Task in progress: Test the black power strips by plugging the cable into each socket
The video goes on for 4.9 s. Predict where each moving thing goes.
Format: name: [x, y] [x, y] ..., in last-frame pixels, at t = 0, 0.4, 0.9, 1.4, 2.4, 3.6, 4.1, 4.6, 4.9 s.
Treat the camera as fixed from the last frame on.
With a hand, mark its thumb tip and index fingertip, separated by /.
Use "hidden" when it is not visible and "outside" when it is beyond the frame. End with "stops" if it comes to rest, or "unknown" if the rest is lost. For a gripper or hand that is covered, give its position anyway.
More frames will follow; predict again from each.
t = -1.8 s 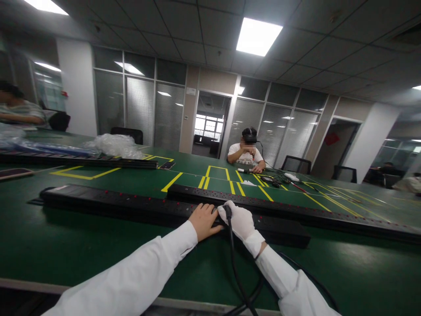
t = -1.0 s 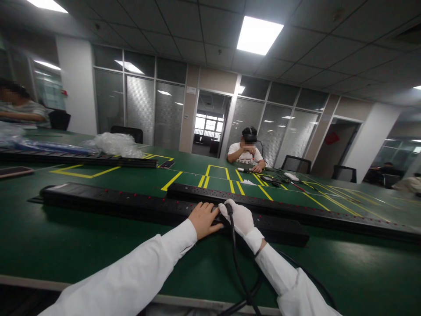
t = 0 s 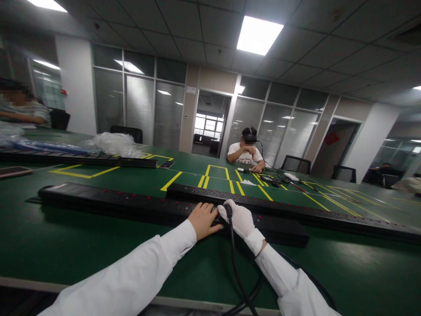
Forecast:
long black power strip with red lights: [176, 209] [176, 210] [175, 209] [175, 210] [174, 210] [158, 207] stops
black power cable with plug: [229, 212] [233, 210] [249, 205] [245, 210] [239, 216] [227, 214] stops
right hand: [222, 207]/[225, 205] [225, 205]/[227, 207] [239, 198]/[239, 203] [237, 204]/[238, 208] [235, 208]/[238, 210] [223, 207]/[226, 209] stops

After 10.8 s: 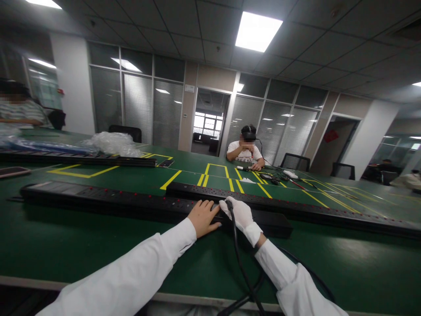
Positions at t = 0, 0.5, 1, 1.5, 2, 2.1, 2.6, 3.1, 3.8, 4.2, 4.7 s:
long black power strip with red lights: [159, 205] [158, 206] [159, 206] [159, 206] [159, 206] [159, 206] [159, 205] [159, 205] [159, 205] [148, 206] [146, 206]
black power cable with plug: [230, 206] [229, 209] [231, 205] [232, 210] [243, 205] [244, 205] [247, 207] [243, 208] [240, 212] [229, 212] [224, 215]
right hand: [222, 203]/[226, 204] [222, 204]/[226, 203] [223, 202]/[226, 205] [224, 206]/[227, 205] [231, 201]/[231, 208] [233, 200]/[232, 208] [239, 204]/[241, 206] [236, 205]/[237, 206] [235, 206]/[238, 207] [223, 208]/[230, 207] [219, 208]/[223, 208]

